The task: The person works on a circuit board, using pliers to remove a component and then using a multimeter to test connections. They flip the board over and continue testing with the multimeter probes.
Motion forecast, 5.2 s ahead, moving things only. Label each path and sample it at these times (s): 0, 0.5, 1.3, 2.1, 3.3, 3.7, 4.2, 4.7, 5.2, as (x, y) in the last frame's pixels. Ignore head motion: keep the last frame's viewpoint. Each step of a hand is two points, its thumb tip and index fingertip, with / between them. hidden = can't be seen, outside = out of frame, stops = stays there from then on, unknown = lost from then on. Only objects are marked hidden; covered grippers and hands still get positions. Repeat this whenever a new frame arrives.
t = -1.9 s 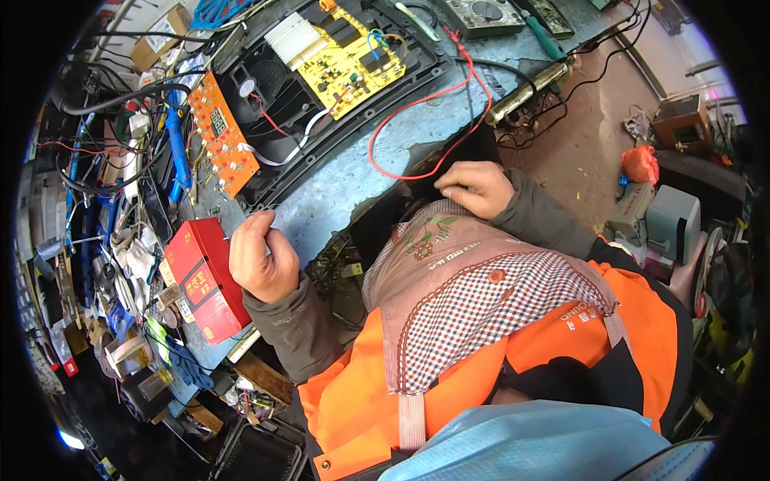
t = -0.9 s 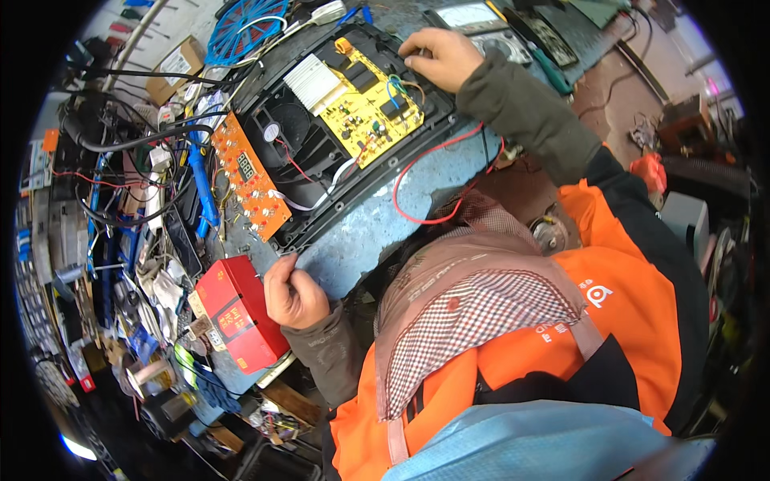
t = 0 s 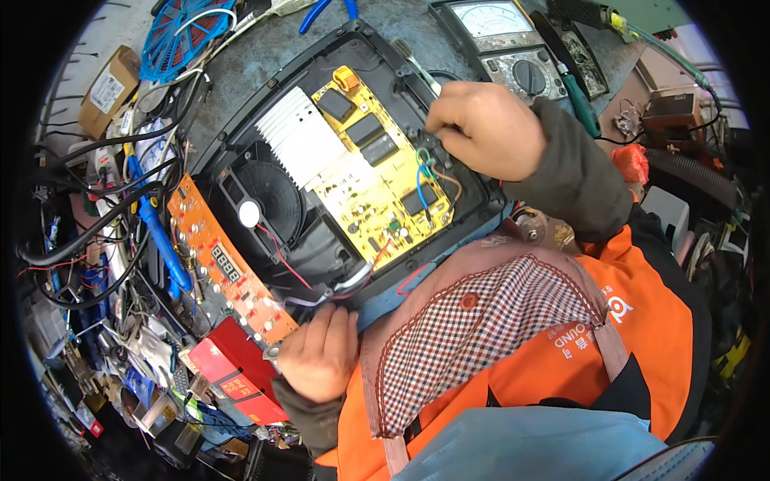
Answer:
yellow circuit board with heatsink: (359, 162) (359, 162) (357, 173) (367, 187) (358, 193) (356, 191) (358, 180) (351, 176) (358, 178)
left hand: (347, 320)/(339, 311) (242, 269)/(198, 161) (301, 208)/(265, 93) (289, 216)/(271, 108) (286, 211)/(255, 129) (284, 207)/(257, 118) (277, 186)/(271, 96) (276, 175)/(267, 95) (283, 177)/(275, 103)
right hand: (443, 125)/(431, 119) (402, 84)/(385, 53) (425, 104)/(395, 54) (410, 113)/(389, 88) (356, 86)/(335, 76) (392, 10)/(388, 7) (368, 103)/(362, 89) (320, 74)/(316, 67) (324, 72)/(310, 61)

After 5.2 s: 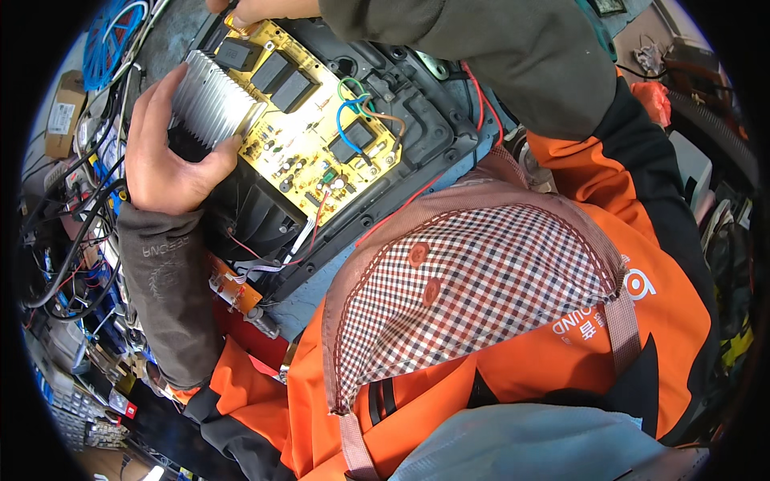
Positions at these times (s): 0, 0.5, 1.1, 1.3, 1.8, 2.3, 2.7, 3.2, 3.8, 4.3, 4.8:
yellow circuit board with heatsink: (289, 118) (290, 118) (268, 127) (255, 156) (227, 287) (219, 136) (265, 120) (275, 132) (294, 131) (305, 125) (297, 130)
left hand: (217, 133)/(187, 64) (235, 145)/(177, 73) (211, 161)/(153, 94) (206, 206)/(126, 141) (235, 305)/(97, 379) (195, 178)/(74, 145) (221, 141)/(151, 77) (222, 132)/(165, 76) (238, 130)/(180, 73) (255, 130)/(186, 67) (257, 167)/(181, 94)
right hand: (236, 13)/(221, 7) (255, 23)/(251, 18) outside (284, 2)/outside (234, 29)/(240, 28) (229, 15)/(235, 13) (260, 24)/(255, 13) (266, 30)/(260, 25) (253, 35)/(255, 27) (275, 30)/(256, 9) (271, 41)/(248, 17)

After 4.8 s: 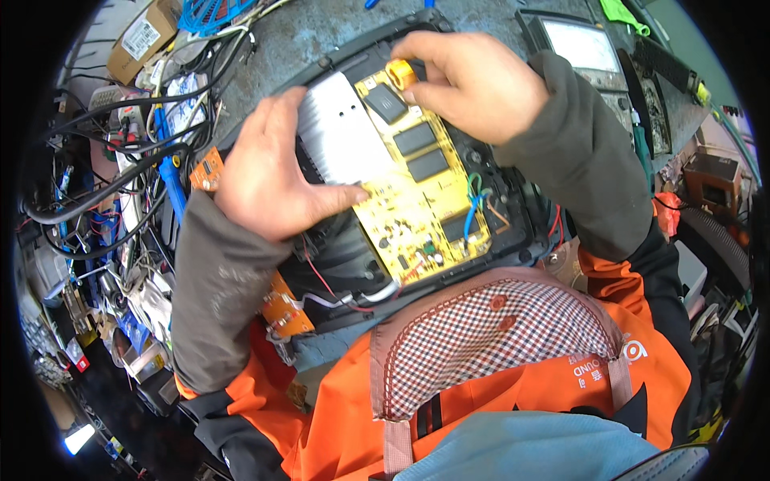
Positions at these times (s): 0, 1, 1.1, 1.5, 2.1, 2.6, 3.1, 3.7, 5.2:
yellow circuit board with heatsink: (403, 174) (416, 190) (408, 188) (403, 198) (406, 192) (358, 200) (378, 202) (411, 202) (414, 191)
left hand: (348, 193)/(301, 89) (358, 209)/(317, 110) (352, 215)/(305, 114) (358, 212)/(314, 114) (365, 207)/(319, 110) (316, 207)/(258, 109) (341, 205)/(292, 118) (373, 220)/(319, 124) (329, 390)/(310, 398)
right hand: (409, 86)/(393, 53) (438, 108)/(425, 72) (436, 110)/(420, 75) (431, 109)/(428, 87) (436, 107)/(423, 80) (380, 93)/(373, 73) (393, 105)/(384, 91) (429, 116)/(422, 87) (419, 56)/(412, 41)

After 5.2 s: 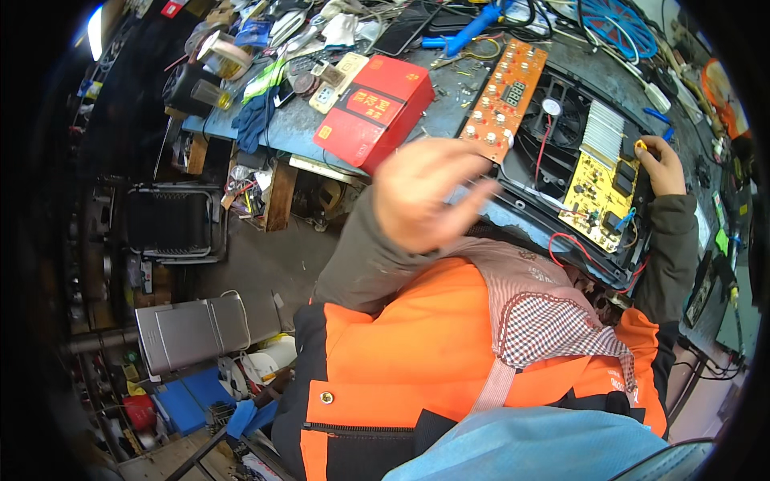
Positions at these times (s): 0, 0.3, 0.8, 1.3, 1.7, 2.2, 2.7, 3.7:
smartphone in dark blue lettered case: (283, 91) (283, 91) (277, 78) (277, 81) (280, 108) (283, 144) (268, 140) (378, 110)
left hand: (484, 185)/(483, 165) (294, 127)/(288, 119) (300, 93)/(284, 75) (299, 101)/(280, 94) (293, 127)/(275, 134) (281, 174)/(289, 143) (228, 152)/(297, 109) (357, 94)/(404, 88)

